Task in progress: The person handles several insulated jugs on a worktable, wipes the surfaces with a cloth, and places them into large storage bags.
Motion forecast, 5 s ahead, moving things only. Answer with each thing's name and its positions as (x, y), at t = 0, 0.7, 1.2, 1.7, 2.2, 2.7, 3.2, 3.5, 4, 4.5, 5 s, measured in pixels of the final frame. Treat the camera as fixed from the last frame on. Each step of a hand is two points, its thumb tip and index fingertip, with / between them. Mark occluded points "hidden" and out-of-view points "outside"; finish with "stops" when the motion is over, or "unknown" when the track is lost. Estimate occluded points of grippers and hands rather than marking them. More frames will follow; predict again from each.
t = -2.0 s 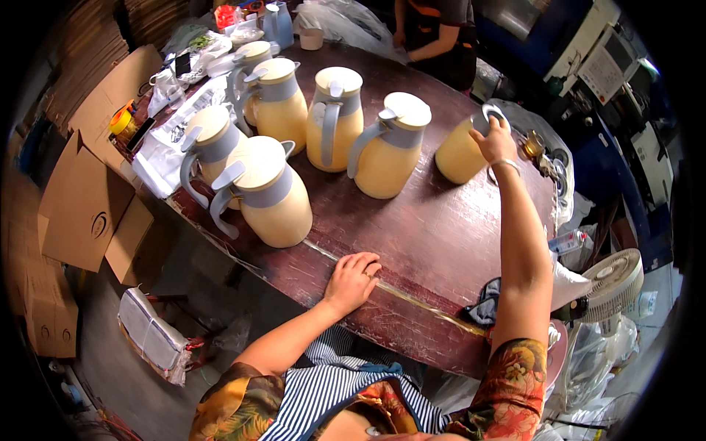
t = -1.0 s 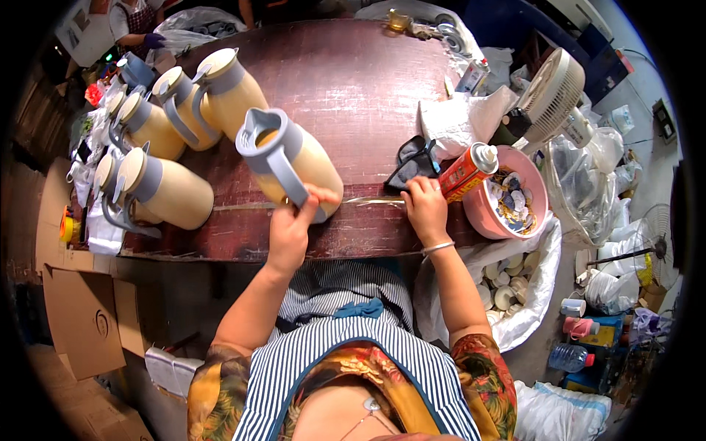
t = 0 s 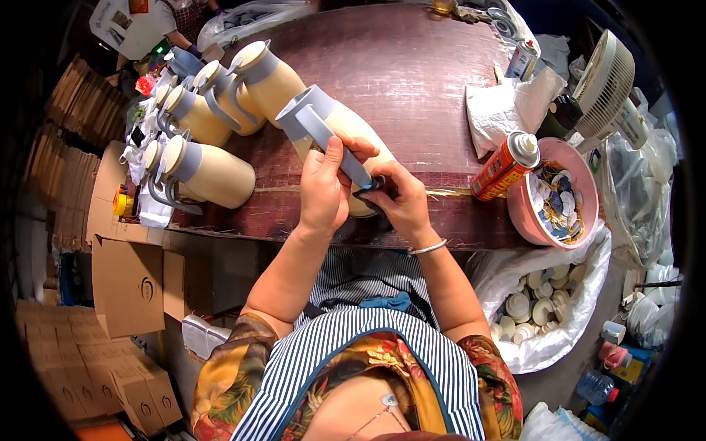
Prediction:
cream insulated jug with grey handle, no lid: (340, 141) (347, 146) (347, 154) (340, 169) (351, 169) (345, 166) (337, 167) (339, 170) (334, 171) (331, 172) (357, 202)
blue and dark grey cloth: (377, 192) (374, 211) (368, 222) (369, 224) (364, 222) (378, 218) (369, 228) (372, 232) (364, 234) (365, 239) (385, 151)
left hand: (329, 136)/(350, 143) (326, 147)/(345, 155) (318, 164)/(338, 166) (317, 207)/(335, 202) (305, 192)/(326, 185) (330, 203)/(347, 197) (310, 195)/(331, 190) (296, 186)/(317, 182) (302, 192)/(326, 193) (308, 197)/(331, 201) (308, 236)/(339, 250)
right hand: (369, 193)/(370, 175) (384, 174)/(374, 175) (377, 193)/(371, 189) (378, 204)/(368, 207) (374, 203)/(365, 194) (388, 202)/(378, 198) (381, 196)/(372, 195) (385, 200)/(382, 193) (369, 210)/(365, 200) (371, 215)/(366, 206) (372, 178)/(368, 137)

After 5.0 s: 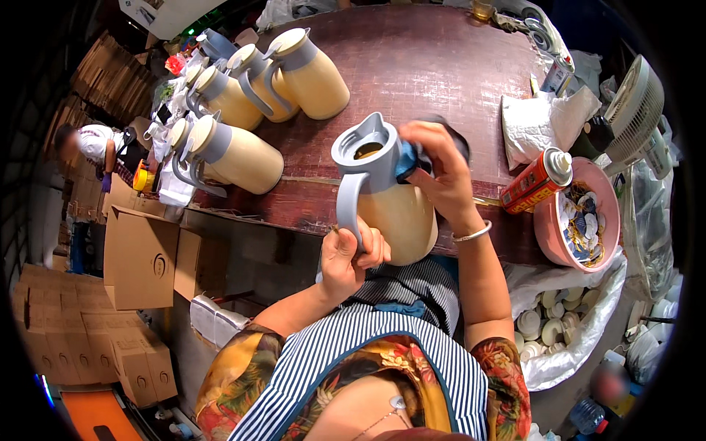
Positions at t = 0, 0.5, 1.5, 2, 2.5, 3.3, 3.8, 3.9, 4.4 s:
cream insulated jug with grey handle, no lid: (389, 201) (377, 203) (402, 207) (399, 210) (397, 213) (417, 236) (402, 223) stops
blue and dark grey cloth: (425, 152) (405, 172) (458, 155) (467, 158) stops
left hand: (337, 231)/(366, 248) (354, 241)/(378, 258) (418, 300)/(408, 285) (415, 300)/(408, 284) (415, 298)/(404, 285) (415, 307)/(420, 299) (411, 312)/(400, 297) (411, 313)/(400, 297) (412, 316)/(404, 305)
right hand: (406, 178)/(407, 136) (407, 158)/(399, 126) (445, 157)/(440, 148) (396, 188)/(418, 168) (421, 185)/(416, 181) (359, 205)/(368, 169) (436, 201)/(426, 184) (436, 234)/(427, 195) (422, 275)/(408, 228)

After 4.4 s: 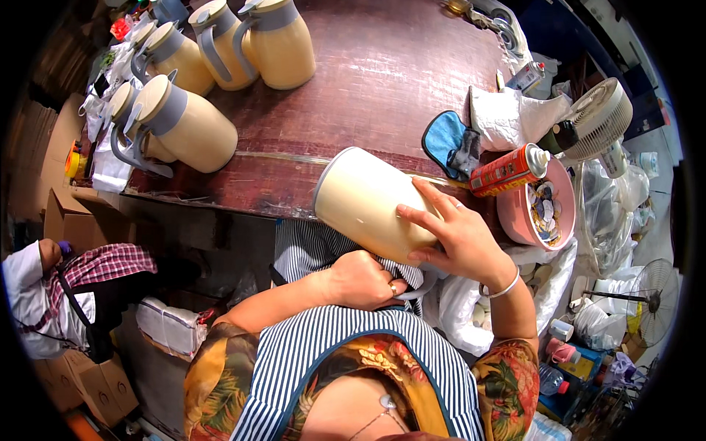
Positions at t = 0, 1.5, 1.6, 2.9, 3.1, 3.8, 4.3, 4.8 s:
cream insulated jug with grey handle, no lid: (377, 208) (328, 218) (321, 225) (310, 252) stops
left hand: (397, 299)/(387, 288) (288, 202)/(290, 174) (290, 205)/(289, 182) (303, 265)/(281, 212) stops
right hand: (413, 258)/(402, 211) (403, 156)/(397, 174) (383, 163)/(379, 181) (343, 192)/(343, 200) stops

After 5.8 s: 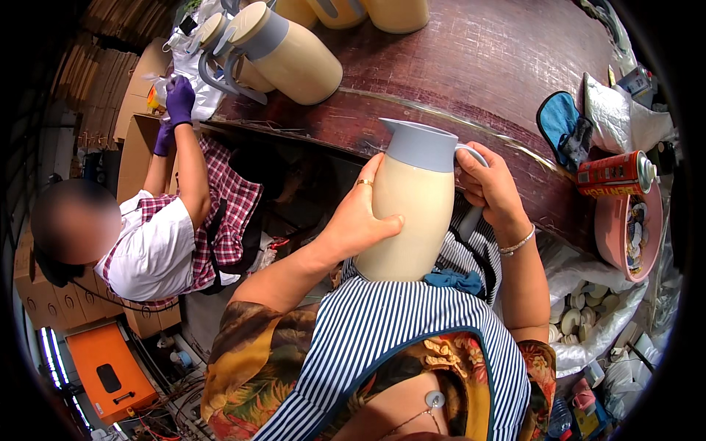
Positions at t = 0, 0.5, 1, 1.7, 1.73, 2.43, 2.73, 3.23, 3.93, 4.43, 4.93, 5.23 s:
cream insulated jug with grey handle, no lid: (410, 205) (414, 204) (410, 204) (407, 207) (407, 207) (406, 209) (406, 208) (410, 206) (440, 151) (422, 139) (414, 146) (416, 151)
left hand: (401, 218)/(388, 153) (399, 218)/(393, 154) (412, 215)/(394, 153) (397, 219)/(386, 158) (398, 219)/(387, 158) (398, 220)/(384, 159) (397, 220)/(385, 158) (389, 210)/(393, 155) (407, 243)/(386, 157) (399, 236)/(357, 154) (392, 215)/(364, 158) (382, 217)/(371, 166)
right hand: (459, 150)/(457, 160) (466, 149)/(463, 159) (463, 150)/(462, 160) (458, 152)/(458, 161) (458, 152)/(458, 160) (456, 154)/(456, 162) (457, 154)/(457, 163) (467, 149)/(467, 162) (499, 81)/(500, 99) (472, 73)/(470, 88) (459, 76)/(459, 90) (460, 80)/(460, 94)

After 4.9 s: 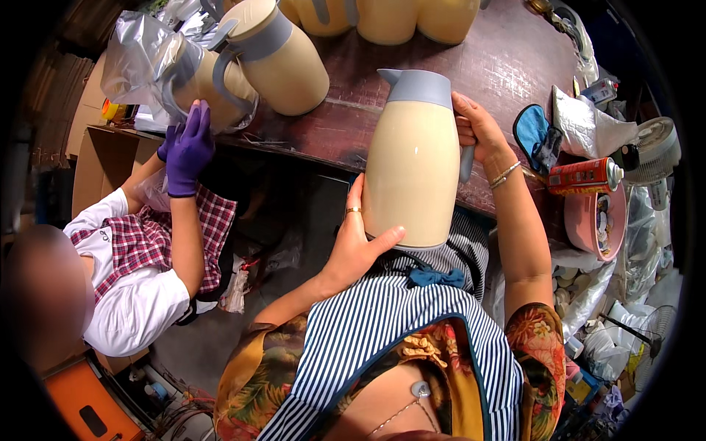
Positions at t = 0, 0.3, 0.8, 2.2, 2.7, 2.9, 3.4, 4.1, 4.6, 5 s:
cream insulated jug with grey handle, no lid: (414, 161) (415, 166) (451, 175) (436, 160) (435, 155) (375, 192) (373, 207) stops
left hand: (402, 230)/(362, 174) (392, 233)/(369, 181) (368, 199)/(365, 196) (386, 141)/(396, 125) (341, 155)/(354, 171) (292, 178)/(320, 154) (371, 201)/(341, 162) (369, 220)/(344, 170) stops
right hand: (454, 93)/(451, 106) (453, 97)/(451, 110) (476, 120)/(452, 115) (506, 112)/(505, 90) (494, 93)/(484, 84) (420, 113)/(416, 118) (407, 132)/(406, 139) (400, 143)/(403, 151) stops

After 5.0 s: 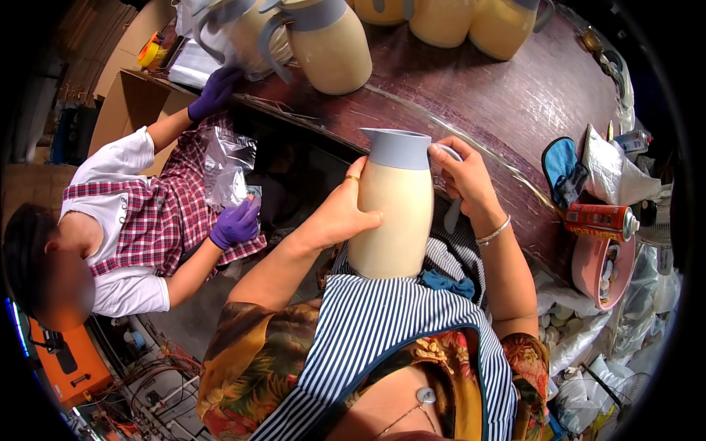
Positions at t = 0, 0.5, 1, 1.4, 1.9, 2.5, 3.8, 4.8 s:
cream insulated jug with grey handle, no lid: (394, 205) (496, 199) (495, 196) (488, 175) (488, 146) (416, 156) (450, 204) (454, 146)
left hand: (384, 213)/(375, 157) (394, 215)/(411, 174) (433, 238)/(446, 175) (430, 219)/(421, 149) (500, 127)/(478, 82) (441, 121)/(445, 86) (297, 145)/(327, 133) (379, 187)/(394, 160)
right hand: (432, 146)/(434, 155) (560, 158)/(543, 133) (552, 156)/(516, 124) (541, 138)/(513, 113) (556, 125)/(541, 110) (500, 159)/(497, 141) (524, 300)/(528, 226) (549, 183)/(514, 154)

